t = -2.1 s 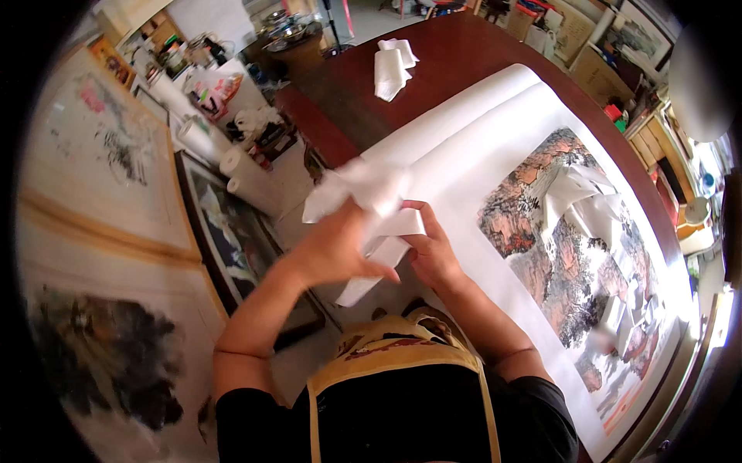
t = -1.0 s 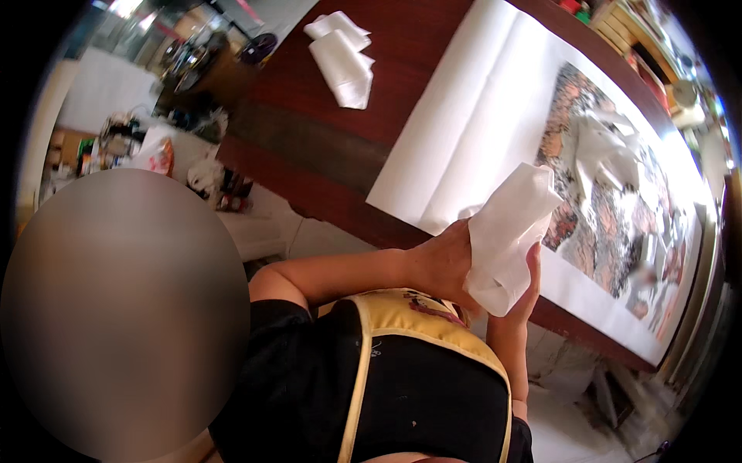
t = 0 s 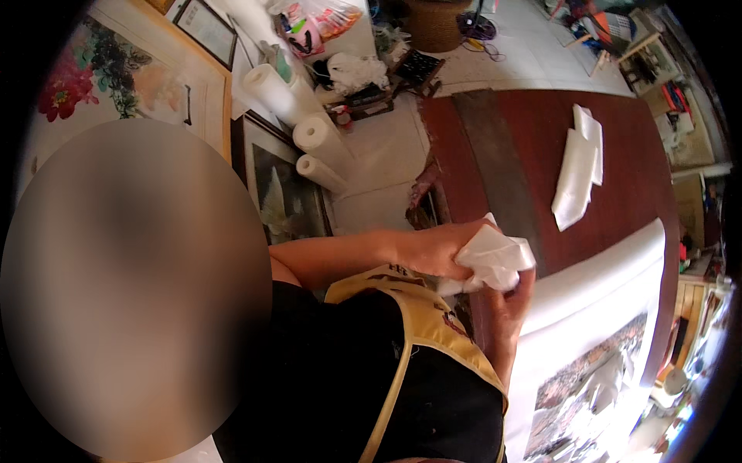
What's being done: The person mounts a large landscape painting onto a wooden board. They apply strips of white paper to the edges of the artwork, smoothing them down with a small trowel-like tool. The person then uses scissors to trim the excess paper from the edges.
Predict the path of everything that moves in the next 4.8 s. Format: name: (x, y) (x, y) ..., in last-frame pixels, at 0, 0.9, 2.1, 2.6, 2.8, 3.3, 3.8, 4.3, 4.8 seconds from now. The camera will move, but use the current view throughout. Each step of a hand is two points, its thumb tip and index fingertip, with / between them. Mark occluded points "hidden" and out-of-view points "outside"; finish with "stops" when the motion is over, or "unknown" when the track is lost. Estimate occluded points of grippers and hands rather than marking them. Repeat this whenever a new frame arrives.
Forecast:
large landscape painting: (591, 405) (591, 405) (591, 405) (591, 405) (591, 405) (563, 428) (567, 435) (568, 447) (568, 447)
left hand: (472, 284)/(498, 248) (368, 103)/(356, 102) (503, 376)/(526, 376) (500, 365)/(521, 364) (513, 370)/(531, 362) (507, 398)/(496, 384) (507, 403)/(506, 399) (531, 445)/(530, 440) (534, 457)/(536, 450)
right hand: (484, 276)/(510, 250) (490, 262)/(493, 252) (463, 459)/(465, 456) outside outside outside outside (551, 454)/(554, 448) outside

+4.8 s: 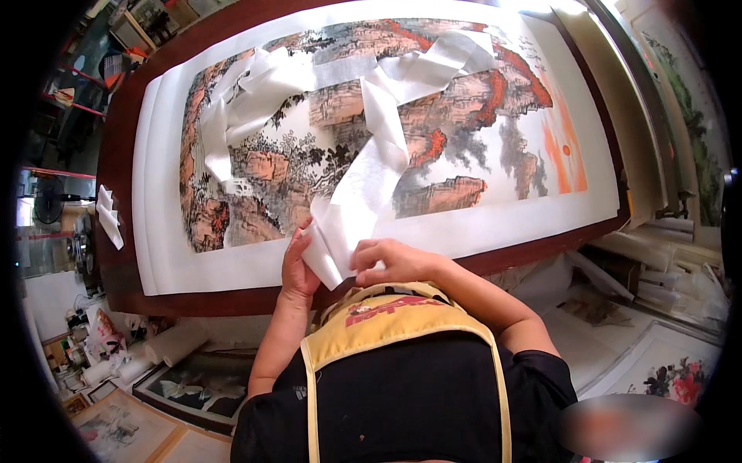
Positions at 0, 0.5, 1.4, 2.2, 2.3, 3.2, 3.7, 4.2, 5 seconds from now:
long white paper strip: (383, 150) (344, 151) (445, 219) (412, 239) (411, 239) (364, 149) (365, 181) (366, 186) (368, 244)
left hand: (306, 232)/(317, 217) (313, 293)/(323, 275) (143, 260)/(148, 248) (330, 279)/(318, 238) (335, 282)/(329, 245) (146, 227)/(145, 214) (137, 232)/(137, 219) (112, 227)/(108, 212) (180, 277)/(181, 269)
right hand: (361, 278)/(361, 275) (380, 154)/(347, 163) (604, 178)/(589, 149) (544, 216)/(534, 201) (567, 215)/(550, 197) (602, 155)/(591, 136) (616, 156)/(612, 149) (608, 150)/(604, 160) (561, 206)/(564, 194)

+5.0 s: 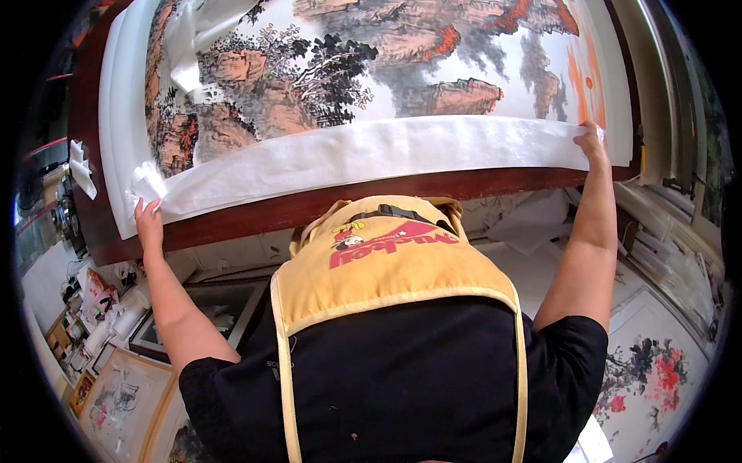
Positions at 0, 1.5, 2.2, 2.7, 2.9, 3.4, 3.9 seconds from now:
long white paper strip: (359, 150) (381, 152) (378, 151) (368, 153) (343, 159) (383, 154) (378, 142)
left hand: (154, 212)/(154, 203) (156, 230)/(153, 209) (150, 226)/(145, 208) (221, 177)/(209, 160) (289, 166)/(269, 138) (380, 154)/(375, 129) (395, 149)/(391, 118)
right hand: (575, 138)/(580, 126) (575, 153)/(587, 151) (577, 153)/(584, 156) (577, 152)/(572, 150) (539, 141)/(541, 133) (647, 89)/(645, 70) (630, 51)/(617, 25)

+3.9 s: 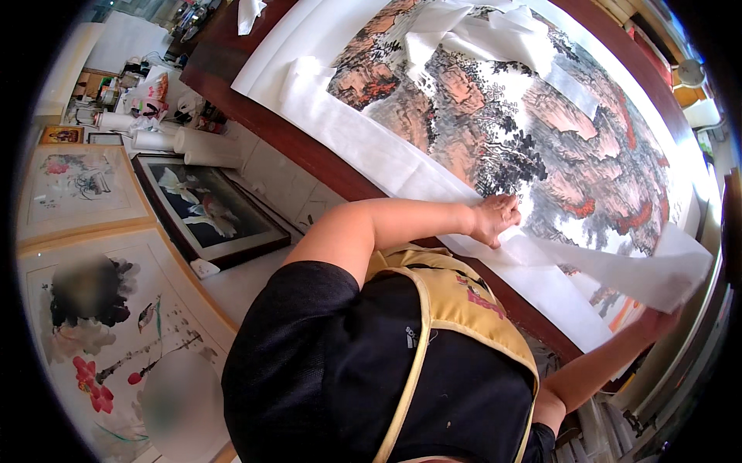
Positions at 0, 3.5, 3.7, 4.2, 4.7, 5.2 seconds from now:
long white paper strip: (493, 231) (481, 232) (476, 226) (477, 223) (542, 277) (542, 277)
left hand: (497, 246)/(513, 225) (286, 70)/(281, 86) (289, 72)/(281, 90) (338, 105)/(305, 105) (537, 286)/(558, 269) (546, 326)/(571, 317)
right hand: (680, 301)/(686, 279) (583, 370)/(588, 361) (593, 352)/(594, 345) (608, 389)/(603, 385) (622, 370)/(622, 376) (620, 393)/(621, 387)

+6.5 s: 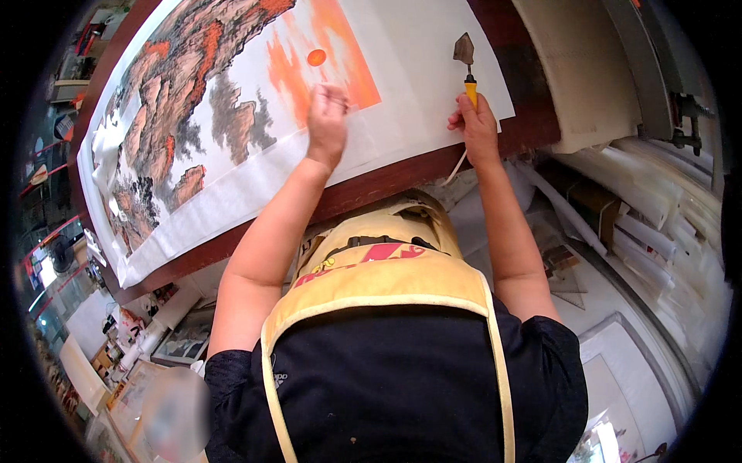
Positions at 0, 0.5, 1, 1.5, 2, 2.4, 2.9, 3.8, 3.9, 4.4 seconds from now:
long white paper strip: (238, 191) (238, 194) (236, 192) (236, 192) (223, 197) (212, 199) stops
yellow-handled trowel-like tacking iron: (470, 78) (469, 77) (512, 80) (500, 92) (392, 104) (362, 105) (376, 100) (410, 96) stops
left hand: (348, 93)/(349, 99) (398, 135)/(396, 128) (423, 155)/(429, 153) (396, 204)/(398, 192) (278, 172)/(260, 156) (279, 172)/(263, 158) (275, 169)/(263, 163) (258, 167)/(249, 170) stops
right hand: (462, 95)/(457, 103) (463, 94)/(458, 101) (508, 96)/(495, 98) (492, 108)/(493, 112) (383, 135)/(397, 125) (357, 129)/(368, 128) (367, 124)/(383, 126) (393, 126)/(414, 125) stops

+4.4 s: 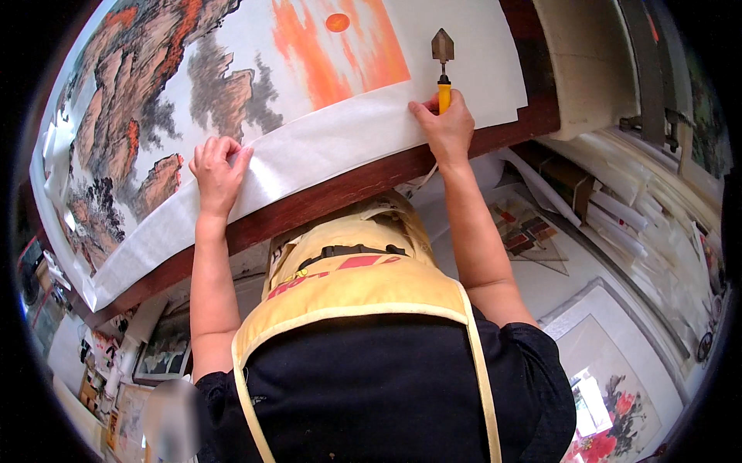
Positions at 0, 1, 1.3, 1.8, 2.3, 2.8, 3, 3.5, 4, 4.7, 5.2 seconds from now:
long white paper strip: (209, 197) (198, 209) (197, 209) (198, 209) (196, 207) (206, 199) (204, 200) (204, 198) (202, 199) (198, 206) (198, 206)
yellow-handled trowel-like tacking iron: (444, 78) (450, 76) (449, 76) (449, 75) (448, 77) (449, 99) (432, 126) (440, 114) (443, 153) (407, 128) (330, 131)
left hand: (248, 151)/(236, 156) (234, 160)/(218, 165) (234, 159)/(216, 163) (235, 160)/(218, 163) (282, 155)/(282, 132) (356, 143)/(366, 127) (354, 144)/(365, 127) (350, 146)/(364, 128) (347, 146)/(363, 126) (314, 166)/(308, 145) (233, 191)/(222, 176)
right hand: (413, 105)/(434, 105) (420, 102)/(441, 102) (420, 101)/(442, 102) (420, 101)/(441, 101) (418, 102)/(439, 103) (440, 119)/(451, 110) (441, 139)/(449, 126) (450, 128)/(458, 129) (454, 164)/(461, 163) (430, 133)/(434, 129) (349, 135)/(354, 128)

